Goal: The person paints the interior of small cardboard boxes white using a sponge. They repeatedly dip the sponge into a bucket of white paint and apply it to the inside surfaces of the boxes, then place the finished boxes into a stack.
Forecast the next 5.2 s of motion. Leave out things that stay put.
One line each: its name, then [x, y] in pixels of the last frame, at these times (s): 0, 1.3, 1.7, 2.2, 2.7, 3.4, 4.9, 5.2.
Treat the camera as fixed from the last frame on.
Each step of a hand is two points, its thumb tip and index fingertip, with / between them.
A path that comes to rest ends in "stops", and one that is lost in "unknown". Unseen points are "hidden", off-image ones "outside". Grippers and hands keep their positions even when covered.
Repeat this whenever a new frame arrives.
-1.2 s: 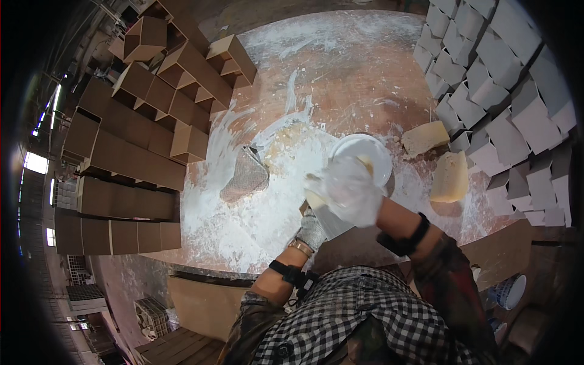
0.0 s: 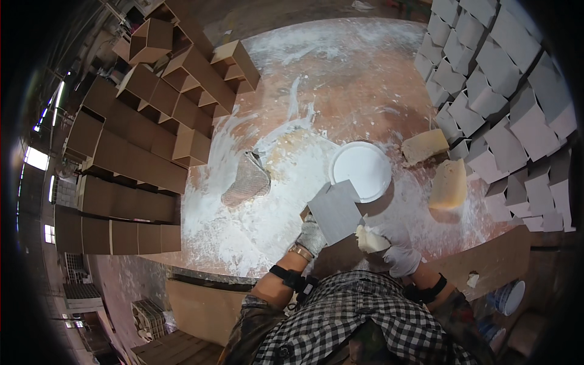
paint-soaked yellow sponge: [370, 239] [387, 239] [386, 239] [385, 238] [385, 238] [384, 238] stops
left hand: [342, 221]/[339, 200] [331, 217]/[332, 209] stops
right hand: [370, 249]/[366, 233] [391, 219]/[386, 217] [390, 219]/[385, 218] [390, 218]/[384, 218] [389, 219]/[383, 218] [388, 219]/[383, 217] [385, 219]/[380, 219] [383, 220]/[379, 217]

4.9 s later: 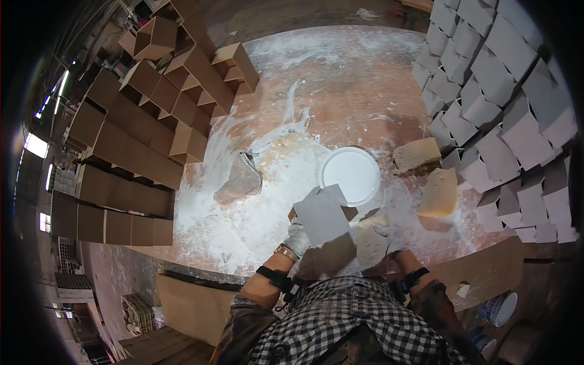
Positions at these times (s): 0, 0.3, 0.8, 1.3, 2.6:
small white-painted cardboard box: [321, 215] [322, 215] [305, 210] [283, 199] [284, 203]
paint-soaked yellow sponge: [371, 240] [371, 240] [372, 239] [374, 239] [273, 158]
left hand: [321, 219]/[322, 209] [322, 218]/[323, 208] [304, 227]/[308, 213] [294, 217]/[293, 201] [284, 238]/[281, 220]
right hand: [375, 224]/[370, 224] [373, 225]/[369, 222] [377, 225]/[375, 222] [379, 224]/[377, 222] [270, 179]/[274, 174]

